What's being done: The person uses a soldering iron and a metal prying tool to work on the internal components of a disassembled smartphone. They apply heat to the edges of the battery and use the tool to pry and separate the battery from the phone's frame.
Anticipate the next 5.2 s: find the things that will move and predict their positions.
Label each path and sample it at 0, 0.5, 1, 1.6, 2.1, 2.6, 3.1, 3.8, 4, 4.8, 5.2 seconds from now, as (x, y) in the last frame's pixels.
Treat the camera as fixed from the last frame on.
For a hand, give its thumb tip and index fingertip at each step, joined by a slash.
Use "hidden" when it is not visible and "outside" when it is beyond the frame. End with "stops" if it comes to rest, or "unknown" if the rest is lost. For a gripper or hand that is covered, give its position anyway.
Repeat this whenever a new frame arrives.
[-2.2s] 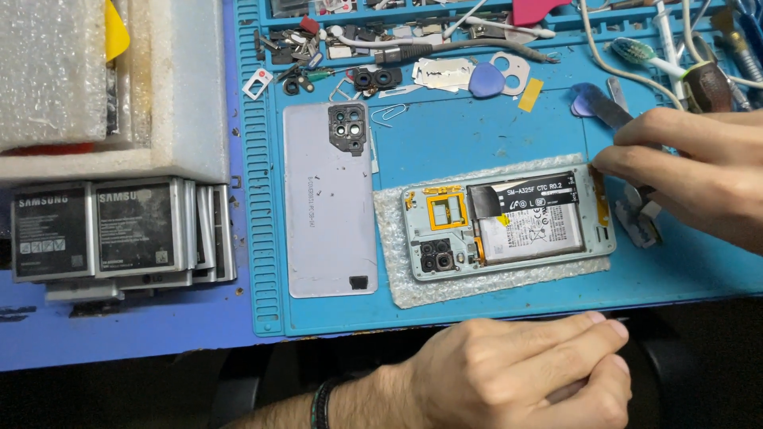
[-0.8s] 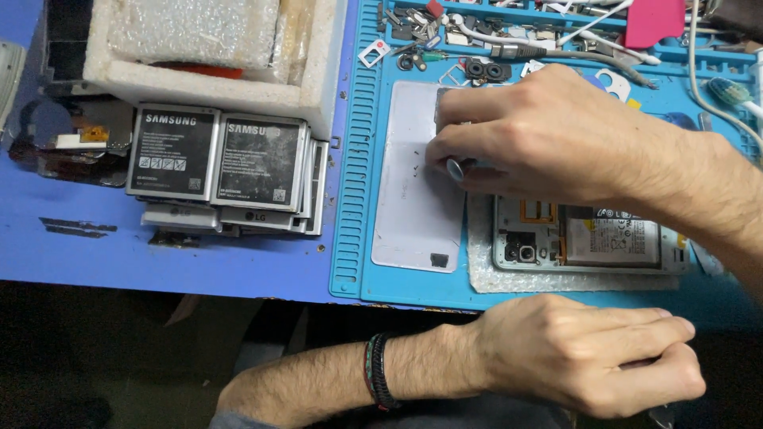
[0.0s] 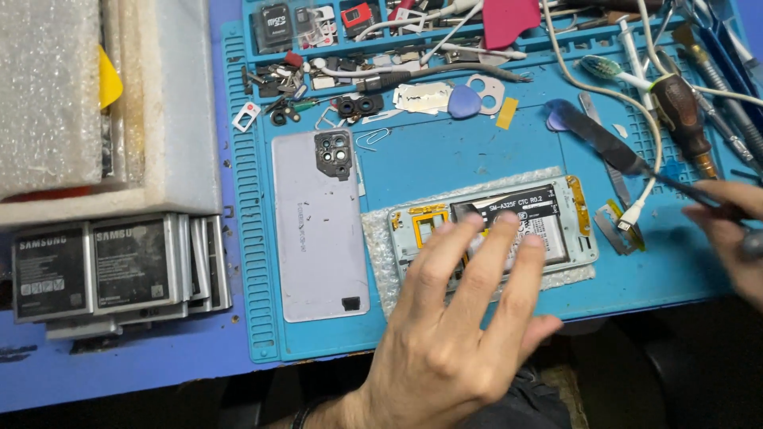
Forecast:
grey precision screwdriver: (706, 199) (708, 181) (663, 133) (652, 136) (633, 143) (637, 152) (635, 138) (632, 147) (631, 146) (636, 162) (620, 150)
left hand: (578, 330)/(544, 245) (573, 272)/(573, 246) (570, 279)/(570, 253) (594, 182)/(640, 119) (613, 177)/(628, 133) (576, 298)/(532, 191) (590, 277)/(563, 190) (579, 300)/(567, 271) (560, 271)/(566, 231) (558, 277)/(563, 237) (560, 271)/(563, 239)
right hand: (695, 231)/(678, 194) (746, 185)/(660, 164) (651, 111)/(634, 118) (628, 126)/(676, 110) (666, 96)/(663, 82) (658, 127)/(683, 85) (677, 131)/(682, 78) (679, 145)/(680, 83) (689, 141)/(682, 76) (697, 137)/(669, 130) (688, 152)/(671, 78)

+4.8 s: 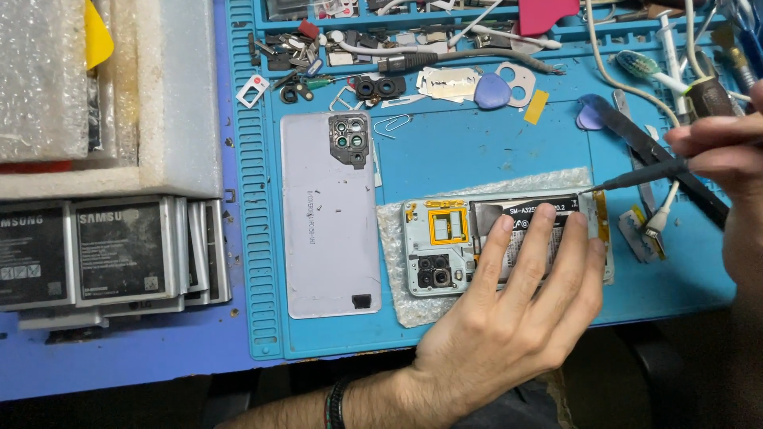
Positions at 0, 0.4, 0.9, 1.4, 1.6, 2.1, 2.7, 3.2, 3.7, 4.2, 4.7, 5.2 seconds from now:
grey precision screwdriver: (665, 169) (661, 156) (669, 153) hidden hidden hidden hidden hidden hidden hidden hidden (610, 177)
right hand: (735, 147)/(705, 137) (738, 164)/(729, 82) (727, 152)/(708, 89) (646, 196)/(619, 149) (644, 202)/(594, 182) (605, 193)/(588, 188) (615, 174)/(613, 188) (608, 176)/(606, 180) (606, 173)/(616, 176) (604, 173)/(611, 181) (591, 188)/(600, 174) (569, 164)/(556, 156)

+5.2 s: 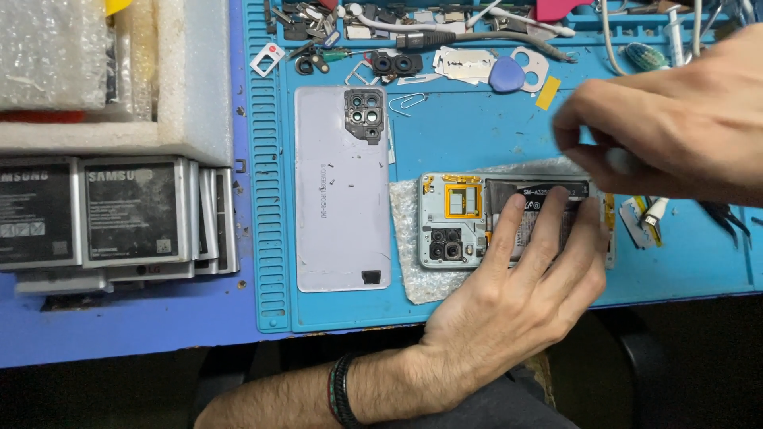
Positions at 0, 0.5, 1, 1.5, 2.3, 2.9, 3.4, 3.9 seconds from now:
grey precision screwdriver: (622, 161) (394, 179) (697, 127) stops
black tweezers: (715, 212) (715, 212) (715, 212) (741, 189) (631, 173) (589, 157) (567, 172) (556, 162)
left hand: (586, 275)/(599, 231) (581, 280)/(602, 238) (595, 273)/(611, 231) (601, 273)/(617, 232) (586, 276)/(597, 243) (586, 274)/(596, 228) (581, 273)/(591, 235) (581, 273)/(590, 231)
right hand: (581, 148)/(570, 139) (407, 142)/(398, 150) (694, 143)/(678, 91) (699, 203)/(713, 182) (603, 213)/(647, 195) (625, 188)/(647, 171) (590, 192)/(607, 179) (574, 184)/(590, 176)

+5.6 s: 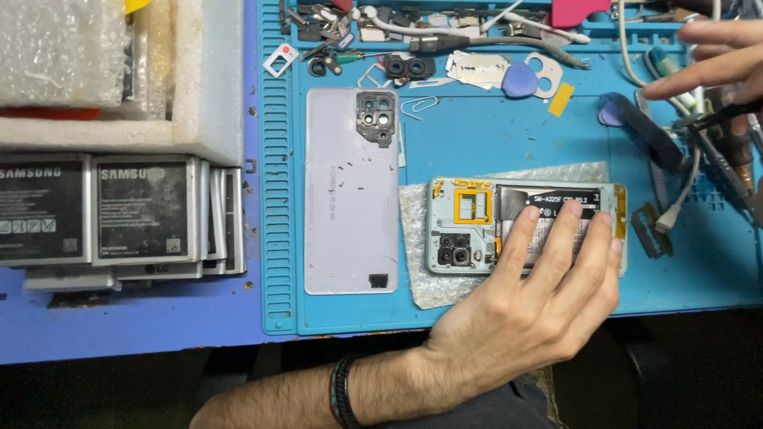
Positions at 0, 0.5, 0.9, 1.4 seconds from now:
black tweezers: hidden (689, 53) outside (675, 171)
left hand: (601, 284)/(614, 246) (618, 286)/(634, 244) (616, 283)/(634, 243) (630, 300)/(657, 208)

